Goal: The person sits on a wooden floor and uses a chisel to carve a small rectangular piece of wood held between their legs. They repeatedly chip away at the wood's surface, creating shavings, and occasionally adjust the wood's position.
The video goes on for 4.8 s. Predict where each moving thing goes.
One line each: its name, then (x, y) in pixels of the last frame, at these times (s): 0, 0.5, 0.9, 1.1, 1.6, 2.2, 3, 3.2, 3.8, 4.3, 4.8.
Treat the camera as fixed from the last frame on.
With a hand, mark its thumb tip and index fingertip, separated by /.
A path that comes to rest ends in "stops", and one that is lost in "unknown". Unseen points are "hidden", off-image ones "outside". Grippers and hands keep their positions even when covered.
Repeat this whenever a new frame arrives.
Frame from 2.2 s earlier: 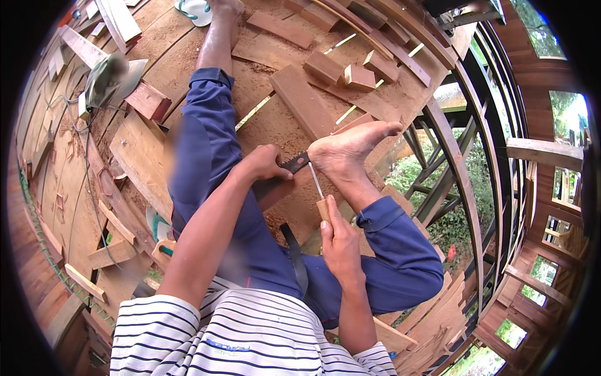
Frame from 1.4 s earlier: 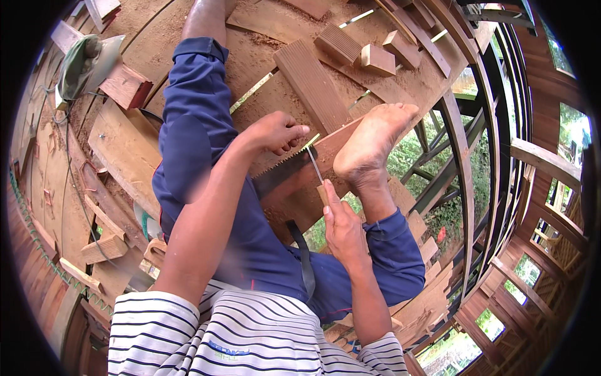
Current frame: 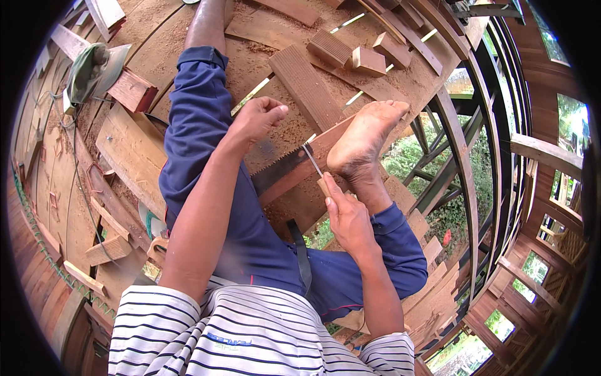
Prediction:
metal file with wooden handle: (320, 176) (315, 175) (323, 138) (324, 173) (319, 175) (302, 154) (352, 231) (359, 251) (376, 264) (390, 253) (379, 236)
left hand: (288, 108)/(283, 111) (304, 153)/(290, 154) (283, 82)/(283, 86) (268, 94)/(271, 102) (299, 127)/(297, 138) (297, 125)/(290, 131) (272, 99)/(272, 106) (204, 101)/(205, 92) (171, 214)/(156, 199) (159, 206)/(151, 192) (159, 212)/(155, 202)
right hand: (328, 201)/(327, 171) (321, 204)/(320, 174) (326, 170)/(327, 140) (332, 197)/(330, 169) (328, 200)/(325, 170) (306, 176)/(308, 151) (348, 267)/(370, 236) (351, 280)/(377, 250) (365, 292)/(389, 263) (381, 276)/(398, 252) (366, 259)/(390, 235)

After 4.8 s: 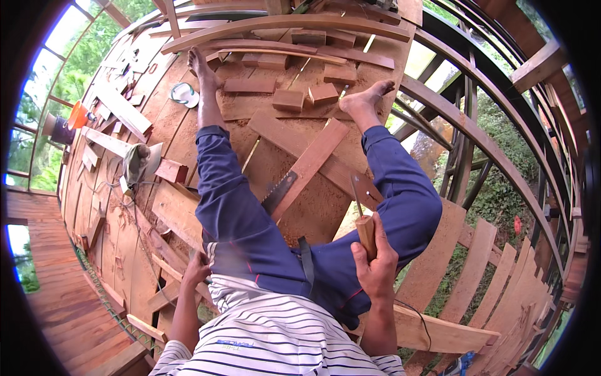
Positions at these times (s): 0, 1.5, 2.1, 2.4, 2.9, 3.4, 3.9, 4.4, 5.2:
metal file with wooden handle: (362, 216) (262, 73) (343, 155) (341, 151) (330, 156) (305, 161) (304, 157) (296, 160) (306, 152)
hand saw with dark blade: (278, 192) (278, 192) (284, 193) (294, 189) (288, 187) (291, 184) (292, 183) (289, 185) (282, 187)
short flat reddish wooden board: (250, 86) (247, 77) (327, 165) (326, 164) (319, 166) (320, 160) (319, 159) (311, 165) (301, 162)
left hand: (208, 264)/(204, 257) (270, 194)/(260, 186) (297, 222)/(291, 209) (295, 199)/(285, 191) (293, 197)/(284, 193) (298, 191)/(290, 188) (302, 191)/(290, 187) (302, 193)/(289, 188) (294, 196)/(286, 194)
right hand: (355, 241)/(376, 214) (269, 89)/(274, 75) (359, 166)/(353, 150) (358, 164)/(351, 148) (350, 166)/(344, 150) (320, 183)/(317, 157) (322, 176)/(314, 152) (319, 180)/(314, 159) (304, 184)/(319, 167)

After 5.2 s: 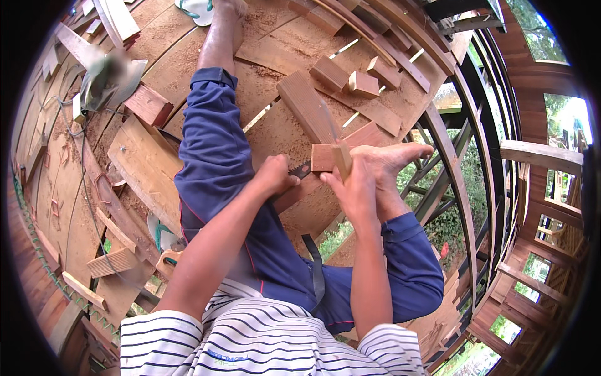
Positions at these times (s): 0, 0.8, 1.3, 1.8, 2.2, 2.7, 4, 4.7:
metal file with wooden handle: (338, 146) (320, 193) (324, 209) (322, 237) (325, 221) (324, 192) (337, 171) (308, 201)
hand saw with dark blade: (297, 173) (290, 181) (290, 181) (290, 181) (290, 181) (290, 181) (283, 178) (275, 192)
short flat reddish wooden board: (332, 158) (332, 158) (339, 157) (318, 77) (293, 50) stops
left hand: (295, 179)/(285, 172) (293, 138)/(288, 145) (332, 150)/(318, 147) (299, 80)/(296, 87) (270, 65)/(247, 49) (283, 137)/(280, 143) (291, 167)/(277, 168) (276, 185)/(267, 177)
right hand: (324, 179)/(345, 167) (328, 217)/(328, 190) (328, 235)/(338, 207) (322, 266)/(339, 240) (328, 248)/(341, 221) (333, 218)/(333, 193) (341, 198)/(346, 174) (317, 228)/(318, 201)

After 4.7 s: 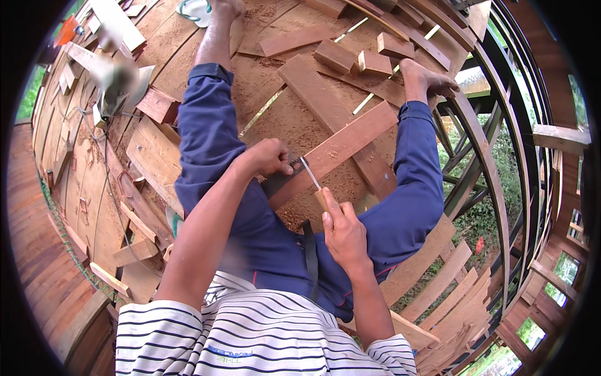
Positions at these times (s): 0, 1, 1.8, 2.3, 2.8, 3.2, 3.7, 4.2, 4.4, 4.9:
metal file with wooden handle: (318, 189) (318, 195) (320, 146) (325, 188) (318, 193) (318, 190) (310, 178) (322, 180) (319, 188) (312, 182)
hand saw with dark blade: (278, 180) (275, 170) (275, 170) (290, 170) (292, 170) (284, 174) stops
left hand: (289, 174)/(280, 166) (297, 153)/(293, 151) (293, 106)/(294, 115) (297, 184)/(287, 170) (298, 186)/(284, 175) (303, 161)/(293, 158) (298, 158)/(286, 152) (287, 123)/(284, 115) (296, 156)/(293, 150) (297, 159)/(288, 154)
right hand: (328, 217)/(328, 189) (328, 222)/(324, 192) (329, 176)/(331, 144) (334, 215)/(333, 185) (328, 220)/(325, 191) (326, 224)/(321, 189) (318, 209)/(315, 176) (332, 206)/(328, 176) (330, 212)/(324, 182) (321, 211)/(319, 180)

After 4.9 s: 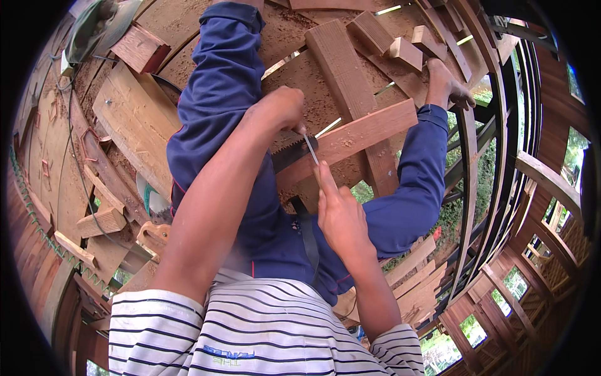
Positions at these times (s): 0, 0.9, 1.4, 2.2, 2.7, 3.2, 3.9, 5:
metal file with wooden handle: (316, 164) (323, 170) (311, 152) (331, 165) (349, 183) (349, 184) (323, 175) (325, 171)
left hand: (298, 132)/(288, 123) (303, 137)/(291, 119) (291, 127)/(287, 103) (302, 98)/(302, 95) (323, 134)/(316, 126) (82, 95)/(88, 87) (310, 134)/(302, 113) (309, 83)/(308, 78)
right hand: (322, 198)/(324, 164) (327, 199)/(330, 168) (318, 179)/(320, 150) (342, 194)/(345, 165) (356, 212)/(364, 183) (356, 213)/(360, 188) (331, 204)/(332, 175) (330, 201)/(336, 170)

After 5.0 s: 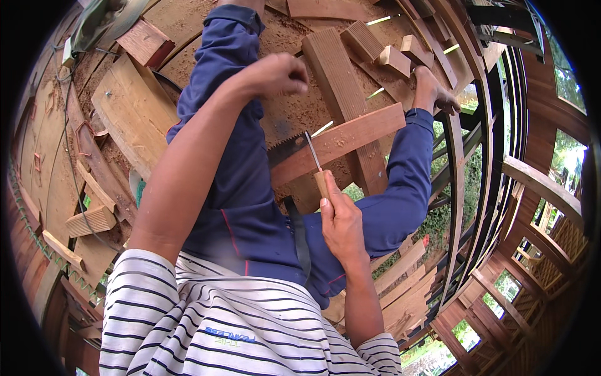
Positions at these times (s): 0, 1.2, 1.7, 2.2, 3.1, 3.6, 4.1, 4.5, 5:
metal file with wooden handle: (319, 171) (326, 148) (313, 167) (304, 151) (315, 168) (307, 157) (352, 171) (323, 168) (319, 164)
left hand: (305, 87)/(303, 82) (311, 65)/(306, 52) (296, 128)/(296, 103) (286, 126)/(287, 100) (300, 83)/(305, 65) (285, 131)/(284, 104) (301, 40)/(295, 33) (308, 57)/(300, 48) (305, 121)/(300, 96)
right hand: (324, 200)/(330, 169) (331, 178)/(339, 147) (321, 196)/(323, 168) (307, 180)/(312, 150) (322, 197)/(325, 170) (312, 187)/(315, 155) (346, 203)/(363, 175) (332, 197)/(332, 170) (327, 197)/(326, 166)

